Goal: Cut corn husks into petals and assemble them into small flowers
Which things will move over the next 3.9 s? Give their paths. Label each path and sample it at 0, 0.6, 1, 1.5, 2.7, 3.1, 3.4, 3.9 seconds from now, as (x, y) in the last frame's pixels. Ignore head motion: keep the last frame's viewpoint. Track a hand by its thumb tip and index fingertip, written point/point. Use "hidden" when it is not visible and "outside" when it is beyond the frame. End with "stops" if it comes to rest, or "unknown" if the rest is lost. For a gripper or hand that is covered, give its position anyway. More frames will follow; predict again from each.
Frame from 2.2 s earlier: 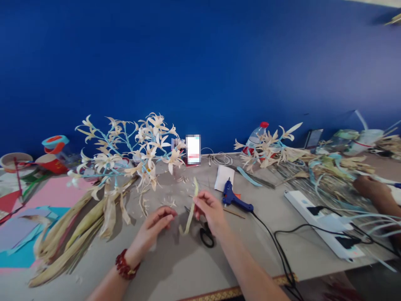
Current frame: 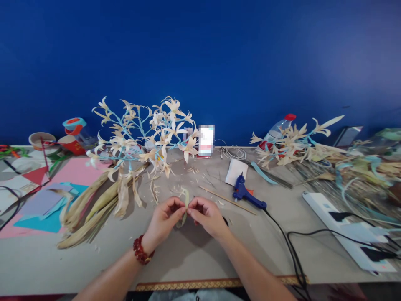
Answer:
pale green corn husk piece: (185, 207) (186, 202) (186, 205) (186, 205) (150, 198) (155, 202) stops
thin corn husk strip: hidden hidden hidden hidden (246, 191) (201, 215) (197, 221) (194, 229)
left hand: (185, 207)/(184, 209) (185, 209)/(185, 213) (185, 208)/(185, 214) (185, 209)/(185, 214) (149, 188)/(152, 190) (188, 213)/(190, 209) (200, 226)/(196, 220) (197, 231)/(193, 234)
right hand: (187, 210)/(190, 213) (190, 210)/(190, 213) (190, 210)/(190, 212) (190, 211)/(191, 212) (250, 193)/(254, 195) (204, 224)/(206, 219) (202, 237)/(203, 233) (197, 238)/(203, 247)

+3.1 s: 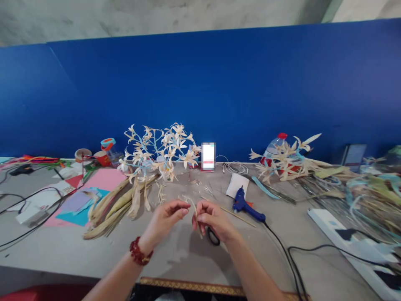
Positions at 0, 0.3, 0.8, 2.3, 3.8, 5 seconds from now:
thin corn husk strip: (195, 212) (191, 216) (188, 222) (182, 226) (190, 226) (175, 217)
left hand: (184, 210)/(187, 209) (192, 219)/(191, 216) (190, 223)/(187, 227) (171, 213)/(171, 233) (185, 225)/(187, 224) (179, 215)/(172, 224)
right hand: (196, 220)/(199, 217) (194, 230)/(196, 228) (190, 229)/(195, 239) (192, 232)/(197, 239) (186, 236)/(194, 235) (189, 235)/(199, 239)

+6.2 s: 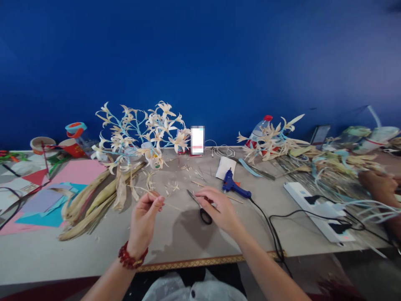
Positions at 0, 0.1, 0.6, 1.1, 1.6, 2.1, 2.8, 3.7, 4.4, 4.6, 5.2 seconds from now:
thin corn husk strip: (159, 201) (160, 198) (168, 205) (165, 204) (162, 202) (177, 205) (193, 225) (185, 215) (178, 226) stops
left hand: (162, 196)/(158, 206) (165, 197)/(161, 207) (166, 198)/(162, 208) (161, 197)/(157, 207) (161, 197)/(157, 207) (172, 201)/(170, 205) (177, 203)/(181, 201) (183, 201)/(184, 204) (187, 208)/(185, 207) (188, 209)/(186, 209) (189, 209)/(190, 208)
right hand: (199, 199)/(194, 198) (192, 204)/(187, 200) (185, 222)/(193, 223) (188, 220)/(192, 219) (186, 225)/(195, 217) (180, 208)/(183, 210) (185, 207)/(188, 208) (186, 202)/(188, 201) (188, 204)/(188, 203) (188, 205)/(186, 203) (193, 202)/(189, 200)

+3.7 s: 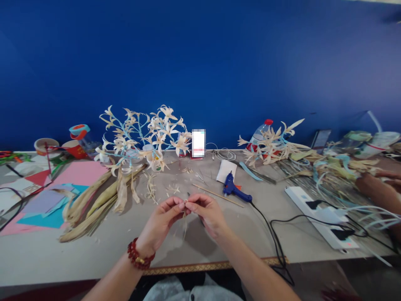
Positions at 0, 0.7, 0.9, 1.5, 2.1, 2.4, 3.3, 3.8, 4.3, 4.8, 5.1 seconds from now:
thin corn husk strip: (185, 217) (179, 229) (179, 228) (180, 226) (180, 224) (184, 219) (190, 213) (191, 212) (193, 210) stops
left hand: (184, 204)/(185, 206) (188, 211)/(186, 210) (189, 212)/(187, 212) (190, 212)/(191, 210) (193, 212)/(191, 217) (192, 213)/(191, 217) (191, 214)/(189, 220) (190, 213)/(189, 218) (189, 211)/(188, 217) (187, 210)/(188, 215) (183, 210)/(187, 213)
right hand: (187, 205)/(189, 203) (189, 207)/(189, 206) (189, 208)/(187, 206) (194, 205)/(190, 203) (192, 203)/(199, 215) (194, 209)/(193, 212) (195, 203)/(204, 212) (194, 208)/(196, 210) (197, 205)/(202, 209) (196, 199)/(208, 208) (200, 194)/(210, 207)

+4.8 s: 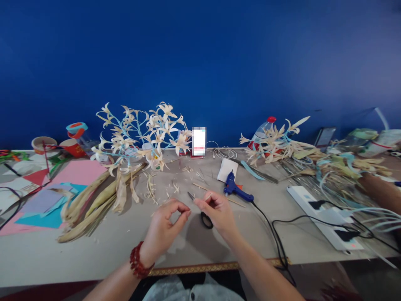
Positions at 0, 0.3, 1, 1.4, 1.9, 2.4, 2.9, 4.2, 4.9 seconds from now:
thin corn husk strip: (191, 211) (191, 209) (190, 207) (192, 213) (187, 205) (184, 191) (185, 195) stops
left hand: (187, 211)/(189, 216) (183, 212)/(188, 214) (177, 204)/(181, 200) (190, 212)/(188, 216) (187, 203)/(184, 206) (180, 196)/(183, 194) (178, 198)/(185, 195) (182, 194)/(182, 194) (184, 195)/(184, 196)
right hand: (197, 200)/(208, 209) (200, 195)/(211, 208) (197, 199)/(206, 212) (200, 196)/(204, 210) (194, 200)/(186, 202) (187, 192)/(187, 195) (186, 195)/(186, 197) (192, 191)/(193, 191) (191, 197)/(187, 198)

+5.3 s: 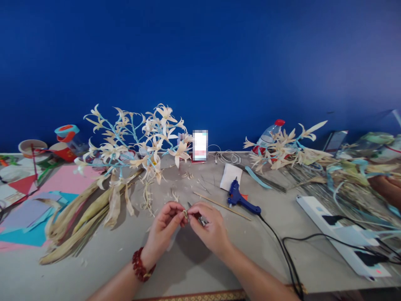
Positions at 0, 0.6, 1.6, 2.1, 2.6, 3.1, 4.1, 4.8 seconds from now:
left hand: (183, 213)/(183, 211) (184, 214)/(183, 214) (185, 215)/(188, 213) (186, 214)/(188, 211) (186, 215)/(189, 212) (188, 217)/(191, 213) (185, 216)/(187, 220) (187, 216)/(186, 223)
right hand: (191, 215)/(187, 218) (189, 216)/(184, 215) (194, 205)/(194, 207) (199, 201)/(198, 203) (200, 199)/(200, 202) (201, 198)/(200, 201) (187, 214)/(187, 217) (187, 215)/(188, 217)

